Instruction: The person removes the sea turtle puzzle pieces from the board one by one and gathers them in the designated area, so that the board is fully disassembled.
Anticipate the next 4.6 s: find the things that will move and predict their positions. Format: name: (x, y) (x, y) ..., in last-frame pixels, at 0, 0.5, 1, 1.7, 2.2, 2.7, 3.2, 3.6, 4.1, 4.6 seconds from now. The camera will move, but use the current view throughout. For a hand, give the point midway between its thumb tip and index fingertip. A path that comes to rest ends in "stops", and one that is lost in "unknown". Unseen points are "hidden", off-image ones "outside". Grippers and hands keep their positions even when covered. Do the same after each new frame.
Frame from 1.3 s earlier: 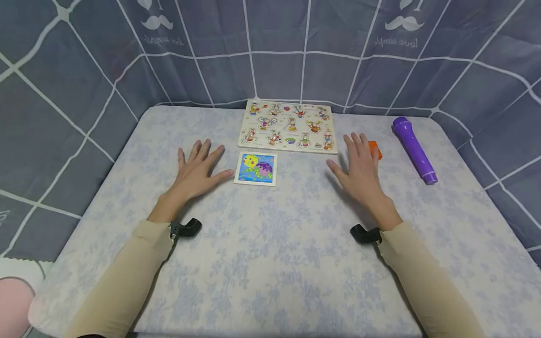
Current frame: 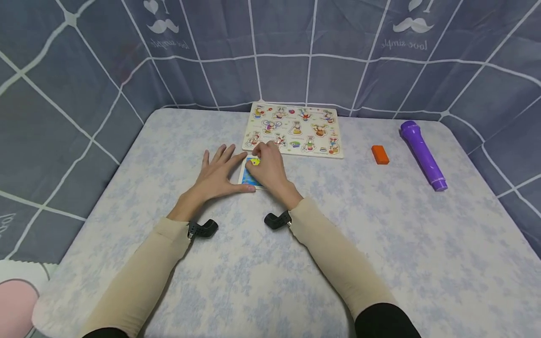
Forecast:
blue puzzle piece with yellow turtle face: (254, 161) (254, 161) (250, 160) (250, 159) (250, 157) (253, 158) (288, 162) (292, 163) stops
right hand: (248, 158) (247, 158) (246, 159) (243, 155) (244, 157) (249, 155) (285, 155) (290, 156) (286, 162) (278, 158)

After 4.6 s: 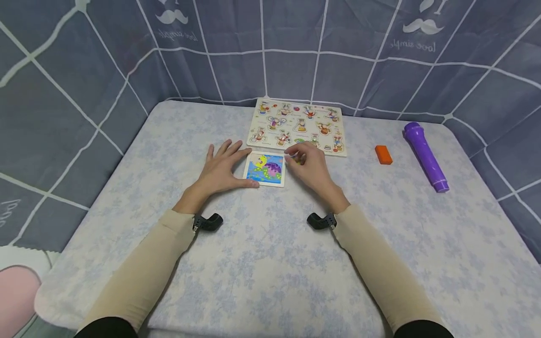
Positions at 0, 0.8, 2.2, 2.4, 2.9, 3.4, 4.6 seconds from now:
blue puzzle piece with yellow turtle flipper: (255, 167) (255, 167) (295, 168) (298, 172) stops
right hand: (283, 155) (251, 167) (294, 165) (299, 169) (296, 174) stops

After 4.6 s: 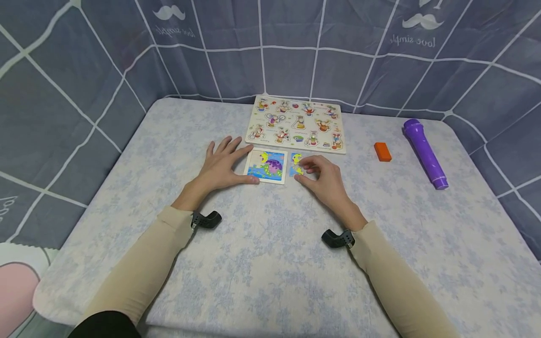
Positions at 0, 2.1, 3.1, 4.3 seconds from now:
blue puzzle piece with water pattern: (254, 172) (254, 172) (253, 171) (294, 184)

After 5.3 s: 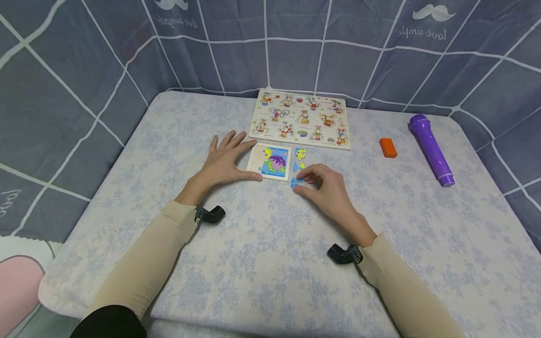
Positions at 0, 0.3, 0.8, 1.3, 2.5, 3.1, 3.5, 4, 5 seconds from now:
blue puzzle piece with yellow patch: (272, 151) (272, 151) (268, 152) (268, 152) (269, 151) (282, 143) (318, 147) (319, 155) (317, 154)
right hand: (295, 183) (294, 165) (261, 147) (259, 150) (264, 147) (282, 141) (318, 145) (316, 154) (315, 152)

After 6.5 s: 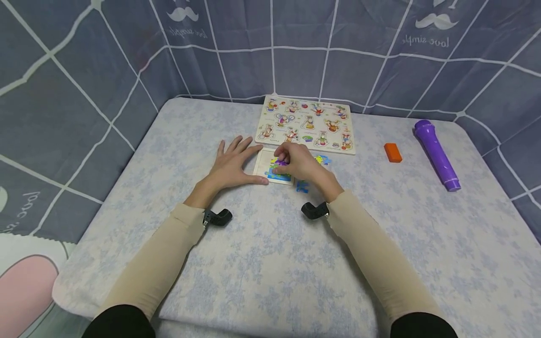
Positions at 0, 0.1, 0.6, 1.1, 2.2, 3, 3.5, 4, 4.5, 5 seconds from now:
puzzle piece with purple shell and green body: (280, 162) (280, 163) (279, 159) (305, 165) (322, 174) stops
right hand: (271, 164) (271, 164) (271, 159) (302, 154) (321, 173) (322, 175) (323, 175) (331, 168) (307, 162) (273, 172)

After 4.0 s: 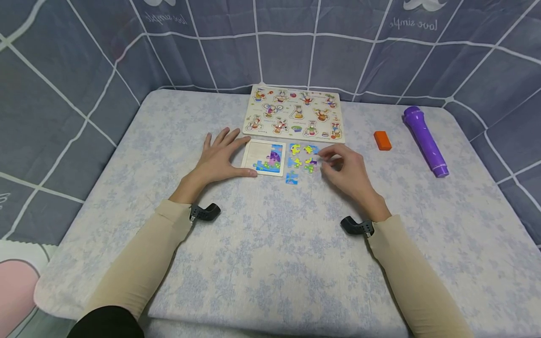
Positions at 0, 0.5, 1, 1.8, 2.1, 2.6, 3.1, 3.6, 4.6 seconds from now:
blue puzzle piece with green turtle foot: (262, 166) (262, 166) (262, 166) (263, 167) (262, 166) (259, 167) (296, 164) (310, 181) (310, 180)
right hand: (320, 159) (295, 154) (261, 165) (259, 166) (258, 166) (258, 164) (293, 162) (309, 178) (307, 182)

